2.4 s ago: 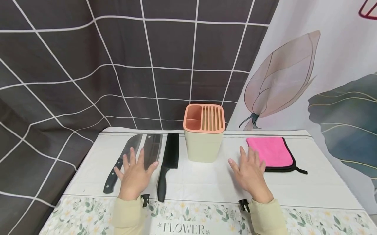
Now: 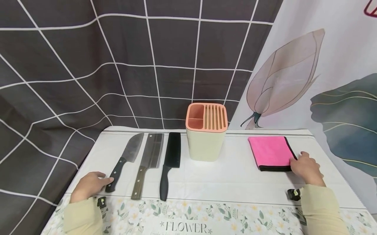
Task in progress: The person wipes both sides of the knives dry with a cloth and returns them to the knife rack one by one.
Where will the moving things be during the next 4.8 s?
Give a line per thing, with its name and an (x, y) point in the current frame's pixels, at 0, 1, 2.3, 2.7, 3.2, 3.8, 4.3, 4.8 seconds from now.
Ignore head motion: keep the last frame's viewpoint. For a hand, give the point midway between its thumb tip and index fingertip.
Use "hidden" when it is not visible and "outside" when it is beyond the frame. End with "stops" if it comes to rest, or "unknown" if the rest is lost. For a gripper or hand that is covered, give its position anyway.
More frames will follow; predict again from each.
steel santoku knife with black riveted handle: (125, 157) (126, 157) (123, 153) (122, 151) (119, 148) (128, 148) (138, 154) (147, 159)
pink cloth with black trim: (272, 153) (273, 154) (274, 150) (278, 148) (283, 146) (280, 143) (276, 145) (274, 149)
left hand: (109, 180) (114, 179) (106, 171) (105, 170) (98, 166) (102, 167) (110, 170) (117, 170)
right hand: (303, 156) (296, 160) (295, 152) (297, 149) (301, 146) (298, 144) (294, 147) (290, 151)

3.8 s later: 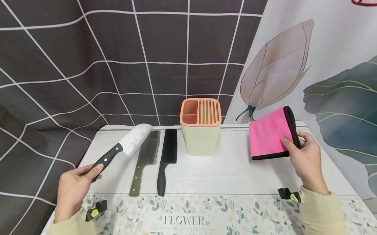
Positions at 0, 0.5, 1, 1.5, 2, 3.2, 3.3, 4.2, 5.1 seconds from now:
steel santoku knife with black riveted handle: (123, 146) (132, 151) (141, 155) (150, 159) (162, 162) (193, 167) stops
pink cloth with black trim: (272, 134) (268, 137) (266, 140) (264, 143) (256, 150) (218, 165) (213, 165) (203, 171) (208, 170)
left hand: (99, 165) (106, 168) (114, 168) (123, 169) (133, 169) (167, 172) (168, 172) stops
right hand: (291, 135) (286, 138) (283, 142) (282, 147) (272, 152) (229, 168) (224, 170) (197, 188) (203, 182)

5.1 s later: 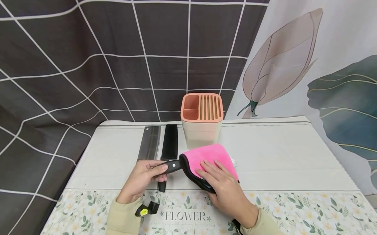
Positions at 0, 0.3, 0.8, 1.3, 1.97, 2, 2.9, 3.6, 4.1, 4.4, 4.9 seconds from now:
pink cloth with black trim: (210, 166) (217, 163) (227, 159) (227, 155) (224, 154) (222, 155) (210, 164) (207, 169) (209, 168) (215, 167) (225, 165)
left hand: (170, 167) (168, 166) (165, 166) (163, 165) (164, 165) (165, 165) (174, 167) (174, 167) (174, 166) (172, 166) (170, 166)
right hand: (204, 178) (213, 174) (225, 167) (234, 162) (236, 160) (235, 160) (216, 173) (197, 184) (203, 185) (209, 182) (219, 176)

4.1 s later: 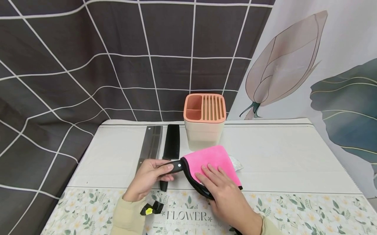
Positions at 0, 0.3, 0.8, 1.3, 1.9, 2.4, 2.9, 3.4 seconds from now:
pink cloth with black trim: (211, 168) (217, 167) (227, 166) (234, 161) (247, 159) (245, 162) (229, 174) hidden
left hand: (176, 166) (175, 166) (173, 165) (169, 164) (165, 164) (163, 164) (164, 164) (168, 164)
right hand: (205, 185) (211, 182) (221, 176) (234, 168) (256, 151) (252, 148) (240, 158) unknown

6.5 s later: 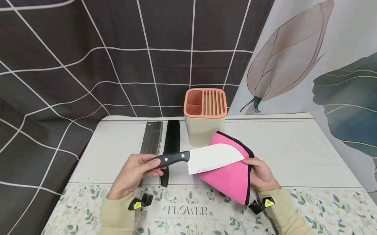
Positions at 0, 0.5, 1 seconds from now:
pink cloth with black trim: (229, 170) (226, 173) (206, 182)
right hand: (241, 155) (239, 158) (219, 167)

